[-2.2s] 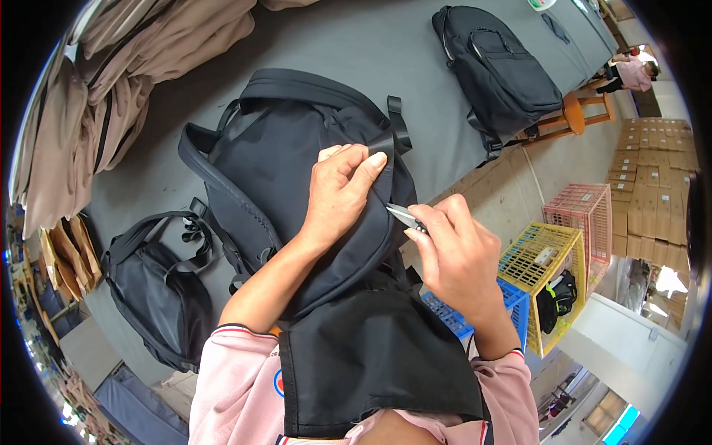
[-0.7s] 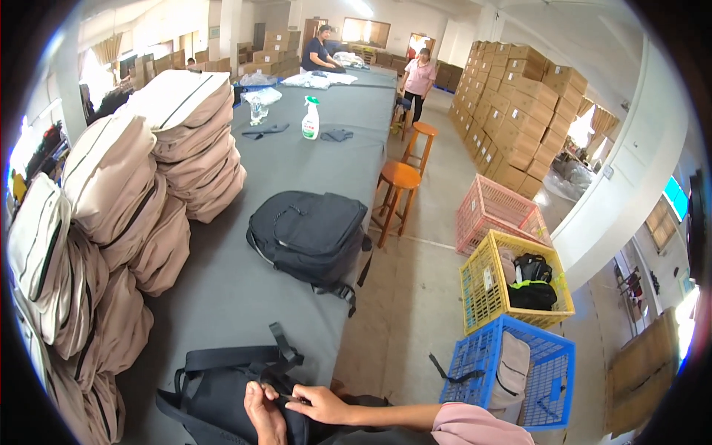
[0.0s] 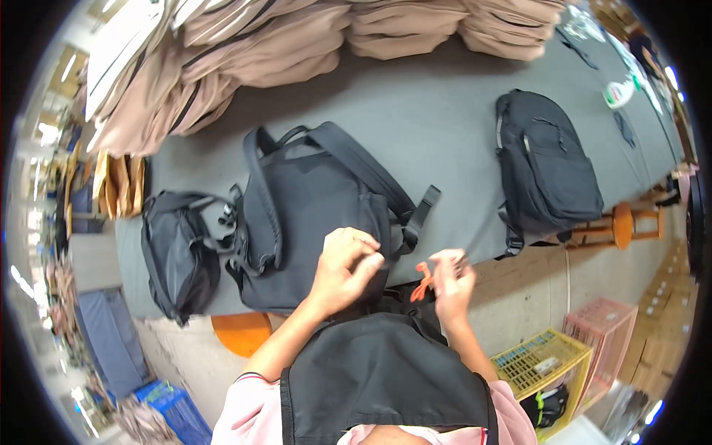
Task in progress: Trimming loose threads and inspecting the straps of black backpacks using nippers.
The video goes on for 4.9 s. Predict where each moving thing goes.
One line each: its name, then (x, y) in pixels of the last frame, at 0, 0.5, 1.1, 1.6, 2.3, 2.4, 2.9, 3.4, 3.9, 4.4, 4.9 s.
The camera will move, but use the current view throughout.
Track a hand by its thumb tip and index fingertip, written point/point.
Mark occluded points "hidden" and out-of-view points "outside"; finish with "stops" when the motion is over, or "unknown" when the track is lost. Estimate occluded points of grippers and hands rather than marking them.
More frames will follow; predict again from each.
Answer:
black backpack: (314, 222) (315, 226) (285, 240) (287, 242) (293, 208) (281, 193) hidden (570, 122) (571, 120) (542, 108) (542, 108)
black backpack: (180, 254) (180, 254) (180, 254) (180, 254) (180, 254) (180, 254) (180, 254) (180, 254) (180, 254) (155, 265) (232, 243)
thread nippers with orange cord: (458, 265) (422, 200) (423, 131) (404, 248) (364, 230) (374, 225) (577, 132) (556, 229) (561, 232) (544, 225) (310, 162)
left hand: (380, 261)/(372, 253) (279, 223)/(242, 202) (191, 188)/(196, 175) (238, 222)/(224, 194) (218, 255)/(186, 195) (196, 221)/(171, 162) (582, 35)/(634, 45) (511, 141)/(523, 140) (502, 158)/(521, 151) (153, 246)/(131, 249) (297, 304)/(281, 267)
right hand: (445, 254)/(434, 258) (406, 206)/(412, 202) (386, 140)/(378, 129) (370, 260)/(394, 209) (336, 244)/(347, 236) (341, 238)/(352, 227) (583, 125)/(582, 114) (549, 212)/(558, 211) (549, 221)/(559, 217) (541, 208)/(540, 205) (298, 161)/(295, 150)

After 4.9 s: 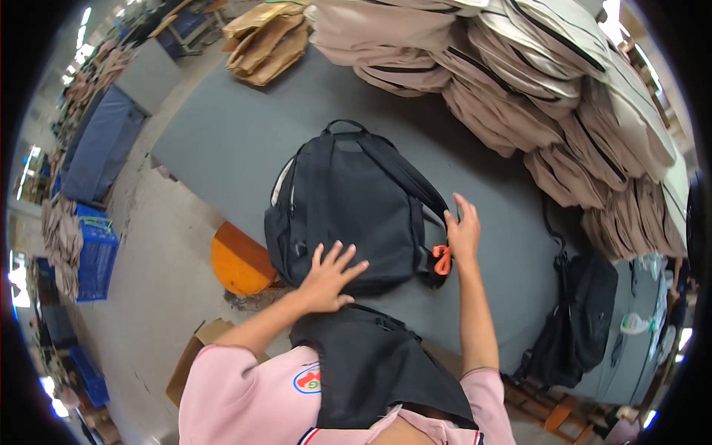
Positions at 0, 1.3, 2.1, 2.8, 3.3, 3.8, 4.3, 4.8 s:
black backpack: (350, 214) (459, 253) (484, 226) (485, 224) (471, 226) (453, 226) (471, 221) (465, 225)
thread nippers with orange cord: (458, 217) (482, 355) (524, 216) (524, 215) (526, 212) (530, 207) (512, 178) (504, 177)
left hand: (349, 300)/(367, 265) (500, 206)/(492, 204) (516, 188)/(508, 202) (512, 181)/(506, 200) (509, 176)/(517, 187) (476, 181)/(487, 174) (490, 184)/(485, 174) (484, 190)/(484, 187)
right hand: (451, 208)/(455, 198) (481, 353)/(485, 345) (523, 225)/(531, 216) (524, 224)/(532, 215) (513, 208)/(518, 204) (517, 204)/(517, 204) (514, 186)/(515, 173) (499, 180)/(503, 179)

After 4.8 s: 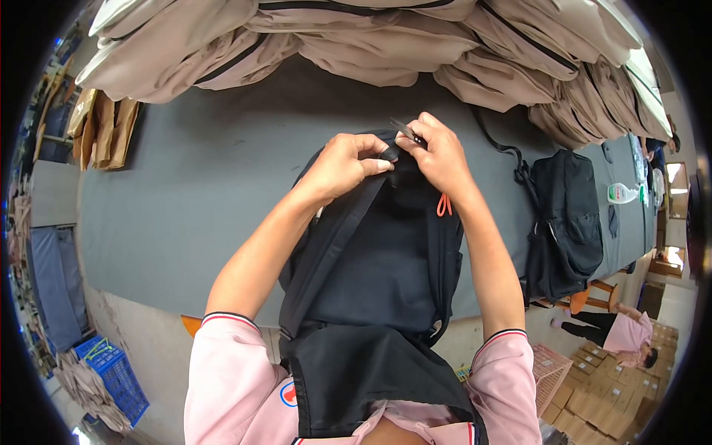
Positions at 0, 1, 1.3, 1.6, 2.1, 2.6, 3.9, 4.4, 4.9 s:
black backpack: (376, 245) (369, 247) (370, 242) (369, 240) (361, 244) (357, 248) (357, 249) (357, 236) (361, 246)
thread nippers with orange cord: (408, 132) (398, 159) (444, 143) (442, 159) (418, 156) (408, 167) (398, 185) (419, 178) (427, 204)
left hand: (387, 166)/(386, 158) (381, 167)/(382, 163) (380, 163)/(377, 162) (394, 149)/(394, 130) (392, 132)/(397, 142) (396, 138)/(388, 146) (391, 142)/(395, 148) (364, 143)/(367, 132) (401, 203)/(388, 172)
right hand: (402, 140)/(407, 136) (406, 170)/(408, 156) (435, 147)/(445, 134) (423, 157)/(427, 151) (399, 165)/(396, 164) (410, 176)/(412, 159) (408, 188)/(408, 168) (398, 184)/(400, 179) (401, 219)/(400, 187)

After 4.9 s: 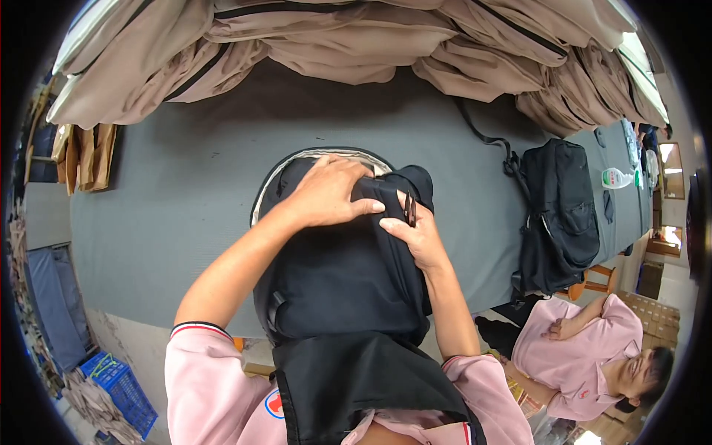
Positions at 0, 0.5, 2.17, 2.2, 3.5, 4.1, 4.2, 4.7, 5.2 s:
black backpack: (343, 256) (346, 264) (340, 265) (340, 265) (345, 261) (346, 253) (347, 254) (325, 238) (333, 237)
thread nippers with orange cord: (409, 208) (415, 224) (397, 195) (403, 188) (359, 215) (362, 228) (365, 247) (427, 237) (414, 247)
left hand: (381, 210)/(367, 176) (382, 214)/(371, 196) (374, 208)/(367, 185) (373, 205)/(367, 180) (344, 191)/(346, 159) (336, 186)/(339, 176) (332, 203)/(335, 191) (280, 128)/(266, 99) (225, 190)/(241, 197)
right hand: (383, 226)/(380, 192) (411, 230)/(421, 216) (403, 202)/(411, 191) (403, 198)/(410, 186) (327, 232)/(330, 202) (332, 244)/(330, 219) (335, 258)/(332, 233) (415, 225)/(406, 206) (399, 254)/(409, 235)

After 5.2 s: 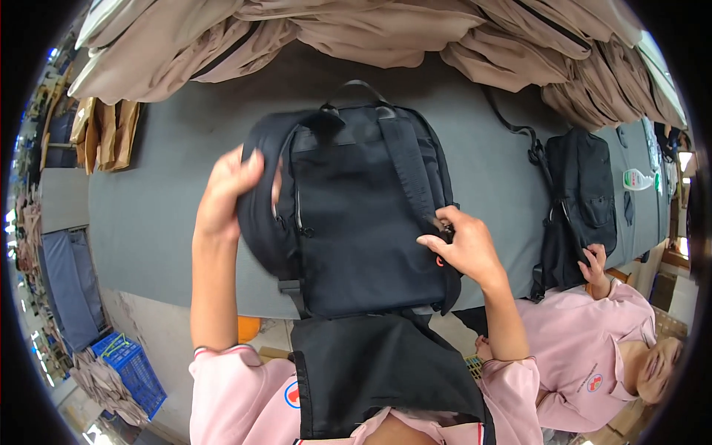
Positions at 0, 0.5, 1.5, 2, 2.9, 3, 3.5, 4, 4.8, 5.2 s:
black backpack: (365, 211) (363, 208) (367, 211) (352, 242) (340, 251) (336, 253) (343, 236) (331, 246) stops
thread nippers with orange cord: (443, 228) (496, 129) (475, 110) (360, 199) (390, 279) (366, 270) (293, 234) (361, 229) (330, 281) (332, 279)
left hand: (259, 155)/(273, 165) (277, 61)/(285, 72) (306, 75)/(312, 87) (284, 135)/(322, 145) (305, 296)/(311, 263) (304, 302)/(312, 269) (309, 284)/(281, 255) (297, 276)/(309, 268) (281, 275)/(305, 267) (282, 270)/(306, 264)
right hand: (428, 234)/(438, 216) (481, 127)/(474, 129) (458, 108)/(457, 103) (332, 205)/(340, 201) (369, 272)/(364, 289) (344, 265)/(343, 280) (300, 239)/(294, 224) (346, 214)/(333, 210) (332, 284)/(329, 272) (332, 283)/(331, 273)

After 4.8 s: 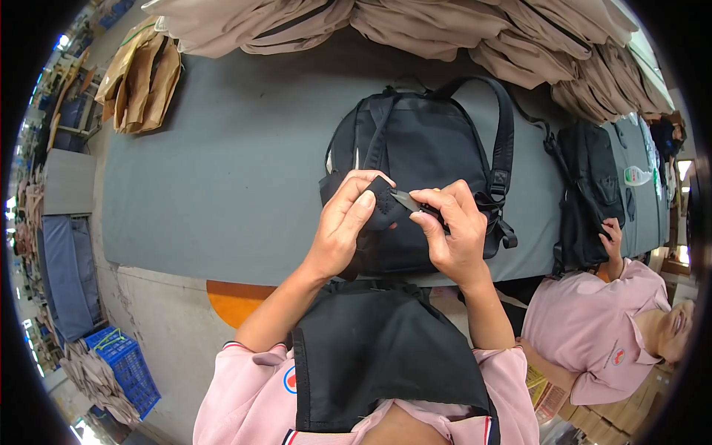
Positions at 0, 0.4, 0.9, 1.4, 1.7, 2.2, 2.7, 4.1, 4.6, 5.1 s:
black backpack: (412, 172) (412, 171) (407, 179) (409, 181) (404, 188) (382, 192) (390, 185) (382, 193) stops
thread nippers with orange cord: (414, 205) (415, 204) (410, 221) (350, 226) (330, 233) (360, 230) (360, 228) (340, 224) (338, 230) (409, 193)
left hand: (369, 194)/(389, 192) (369, 191)/(387, 192) (329, 101)/(329, 102) (268, 233)/(253, 211) (249, 248)/(243, 247) (325, 248)/(330, 233) (332, 242)/(338, 229) (314, 243)/(311, 230) (325, 246)/(318, 233) (249, 211)/(239, 192)
right hand: (413, 211)/(417, 192) (413, 210)/(416, 196) (394, 220)/(401, 214) (348, 231)/(340, 221) (327, 241)/(317, 230) (360, 233)/(359, 214) (366, 235)/(361, 219) (343, 234)/(341, 215) (343, 234)/(337, 223) (399, 198)/(401, 182)

